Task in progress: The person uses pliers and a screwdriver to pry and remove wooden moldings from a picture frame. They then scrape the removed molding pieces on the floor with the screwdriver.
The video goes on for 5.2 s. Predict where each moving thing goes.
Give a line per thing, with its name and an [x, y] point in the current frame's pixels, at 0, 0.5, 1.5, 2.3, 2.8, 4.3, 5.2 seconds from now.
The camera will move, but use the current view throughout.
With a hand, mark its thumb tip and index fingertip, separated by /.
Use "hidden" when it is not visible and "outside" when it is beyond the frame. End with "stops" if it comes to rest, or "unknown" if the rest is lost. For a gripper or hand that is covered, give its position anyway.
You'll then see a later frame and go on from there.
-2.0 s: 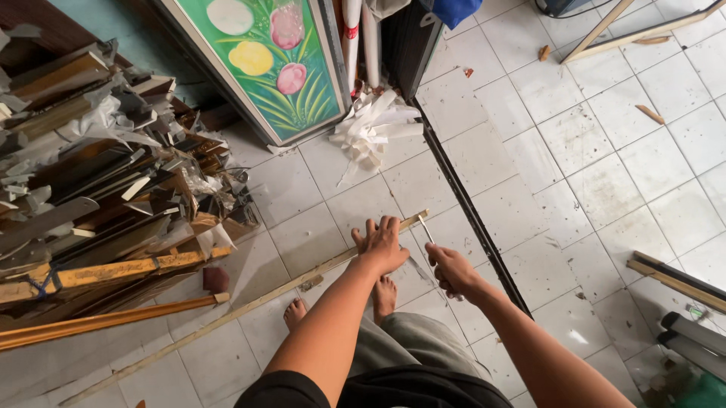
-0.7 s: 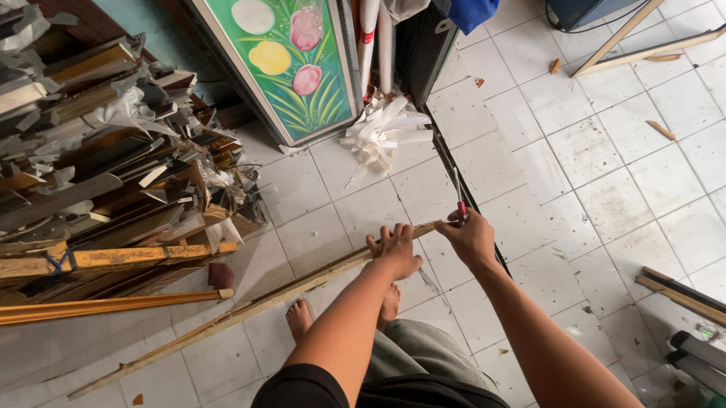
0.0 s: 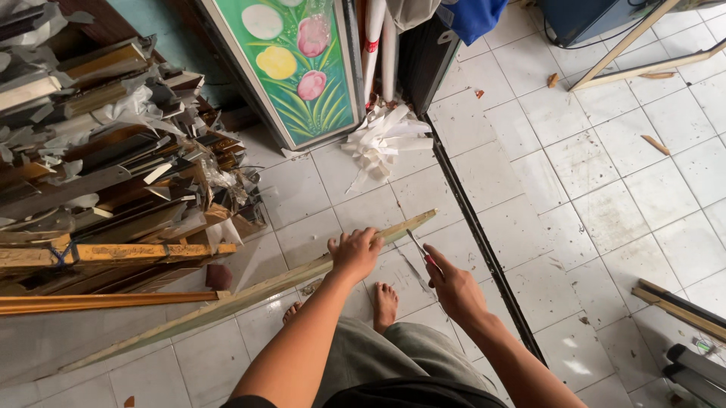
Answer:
red-handled screwdriver: [425, 255] [421, 249] [415, 242] [422, 236] [414, 239] [414, 243] [402, 254]
left hand: [379, 239]/[376, 234] [381, 233]/[376, 237] [379, 231]/[375, 241] [378, 225]/[374, 235] [377, 226]/[373, 235] [380, 227]/[375, 237] [369, 239]/[363, 247]
right hand: [430, 264]/[427, 247] [425, 261]/[420, 244] [423, 246]/[418, 242] [424, 241]/[421, 236] [417, 239]/[408, 242] [412, 235]/[416, 261] [404, 270]/[401, 249]

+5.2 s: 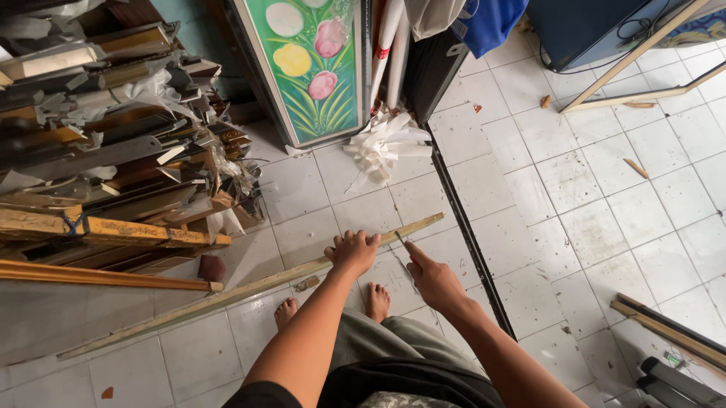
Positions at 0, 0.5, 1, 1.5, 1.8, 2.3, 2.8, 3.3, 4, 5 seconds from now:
red-handled screwdriver: [408, 248] [407, 247] [402, 250] [401, 247] [407, 246] [424, 245] [388, 262] [385, 263] [376, 255] [398, 261]
left hand: [375, 234]/[368, 242] [375, 231]/[367, 240] [374, 232]/[368, 240] [372, 227]/[368, 236] [373, 224]/[367, 232] [375, 228]/[369, 237] [356, 246]/[350, 254] [358, 246]/[350, 253] [353, 238]/[351, 245] [353, 235]/[350, 241]
right hand: [410, 263]/[407, 244] [405, 261]/[403, 242] [403, 252]/[402, 244] [400, 256]/[403, 259] [401, 253]/[407, 260] [409, 246]/[413, 263] [390, 278]/[389, 261] [387, 281]/[383, 260] [373, 270]/[377, 257] [385, 260]/[389, 277]

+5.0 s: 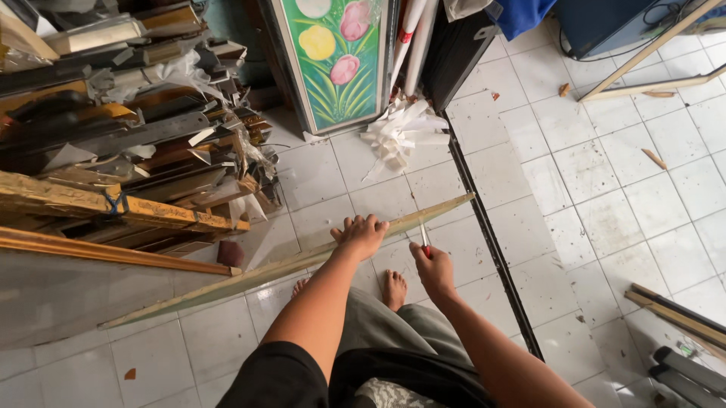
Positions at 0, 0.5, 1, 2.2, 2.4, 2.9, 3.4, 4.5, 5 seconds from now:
red-handled screwdriver: [427, 246] [399, 213] [394, 257] [390, 255] [390, 255] [384, 249] [387, 258] [378, 263] [378, 261]
left hand: [383, 220]/[377, 226] [330, 257]/[327, 241] [351, 254]/[355, 242] [350, 245]/[355, 249] [350, 245]/[354, 248] [347, 242]/[350, 243] [350, 247]/[352, 249] [348, 252]/[346, 255] [345, 252]/[345, 258]
right hand: [414, 245]/[417, 262] [403, 223]/[400, 220] [392, 274]/[394, 249] [388, 275]/[389, 251] [388, 273]/[388, 251] [378, 262]/[386, 241] [383, 269]/[386, 256] [377, 280]/[379, 258] [375, 275]/[378, 254]

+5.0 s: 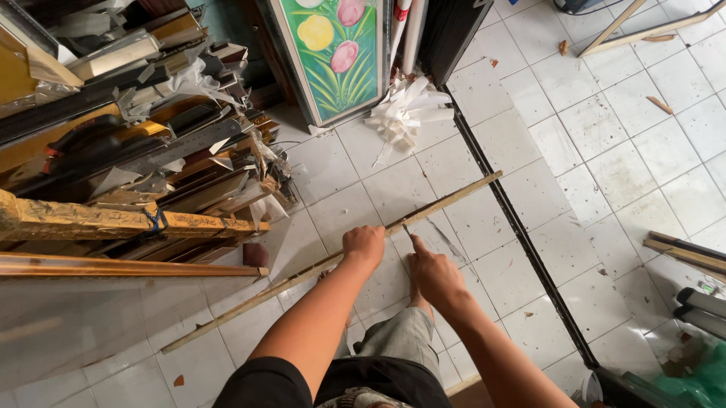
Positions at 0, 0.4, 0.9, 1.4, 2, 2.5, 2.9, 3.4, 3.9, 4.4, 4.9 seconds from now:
red-handled screwdriver: [413, 241] [411, 243] [412, 244] [411, 240] [421, 242] [413, 236] [409, 233] [419, 239] [407, 241] [399, 242] [398, 240]
left hand: [376, 238]/[376, 244] [372, 236]/[374, 240] [371, 240]/[373, 246] [368, 235]/[371, 238] [371, 238]/[374, 241] [368, 228]/[372, 237] [365, 226]/[370, 234] [368, 227]/[371, 234] [371, 229]/[367, 237] [377, 226]/[366, 234] [376, 225]/[367, 232]
right hand: [413, 255]/[411, 235] [414, 246]/[405, 252] [413, 251]/[418, 258] [410, 242]/[412, 260] [427, 256]/[425, 246] [416, 246]/[415, 234] [414, 237]/[407, 234] [409, 231]/[409, 265] [410, 256]/[407, 233] [401, 255]/[397, 236] [401, 255]/[397, 236]

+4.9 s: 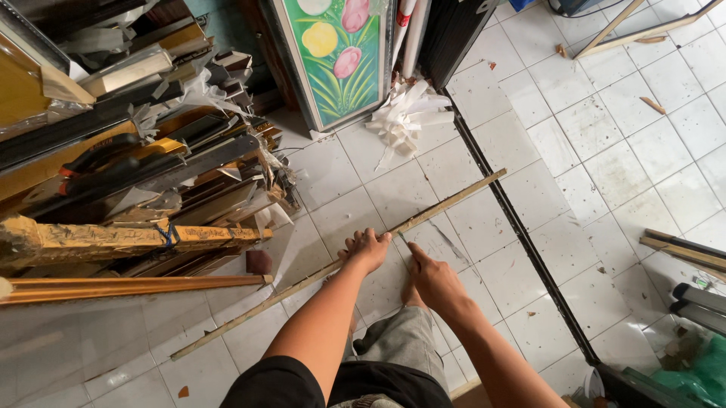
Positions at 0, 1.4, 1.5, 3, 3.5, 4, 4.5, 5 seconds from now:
red-handled screwdriver: [410, 247] [409, 246] [407, 244] [417, 262] [402, 253] [388, 257] [386, 254] [392, 255]
left hand: [386, 232]/[375, 238] [387, 230]/[374, 238] [387, 231]/[378, 239] [388, 236]/[380, 245] [359, 248]/[350, 254] [365, 239]/[359, 245] stops
right hand: [414, 262]/[408, 243] [414, 263]/[407, 242] [414, 270]/[407, 246] [405, 265]/[414, 280] [397, 271]/[401, 253] [392, 276]/[390, 252] [390, 278]/[383, 252] [393, 270]/[392, 257]

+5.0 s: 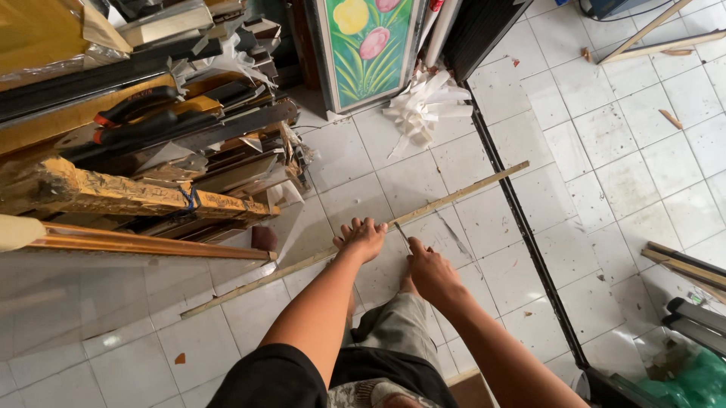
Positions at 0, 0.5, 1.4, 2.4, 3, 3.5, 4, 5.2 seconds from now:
large wooden picture frame panel: [355, 240] [355, 238] [359, 239] [396, 232] [411, 228] [411, 227] [411, 225] [413, 218]
red-handled screwdriver: [408, 241] [410, 245] [419, 252] [427, 249] [450, 245] [452, 243] [449, 240] [441, 238]
left hand: [381, 222]/[373, 231] [380, 220]/[374, 229] [382, 223]/[376, 232] [391, 237]/[381, 241] [419, 227]/[401, 230] [421, 221]/[398, 226] [421, 221]/[403, 228] [418, 215]/[406, 225]
right hand: [408, 256]/[408, 243] [406, 250]/[413, 254] [404, 251]/[410, 269] [424, 263]/[428, 255] [456, 263]/[451, 247] [456, 258]/[452, 240] [453, 253]/[447, 238] [437, 245]/[438, 246]

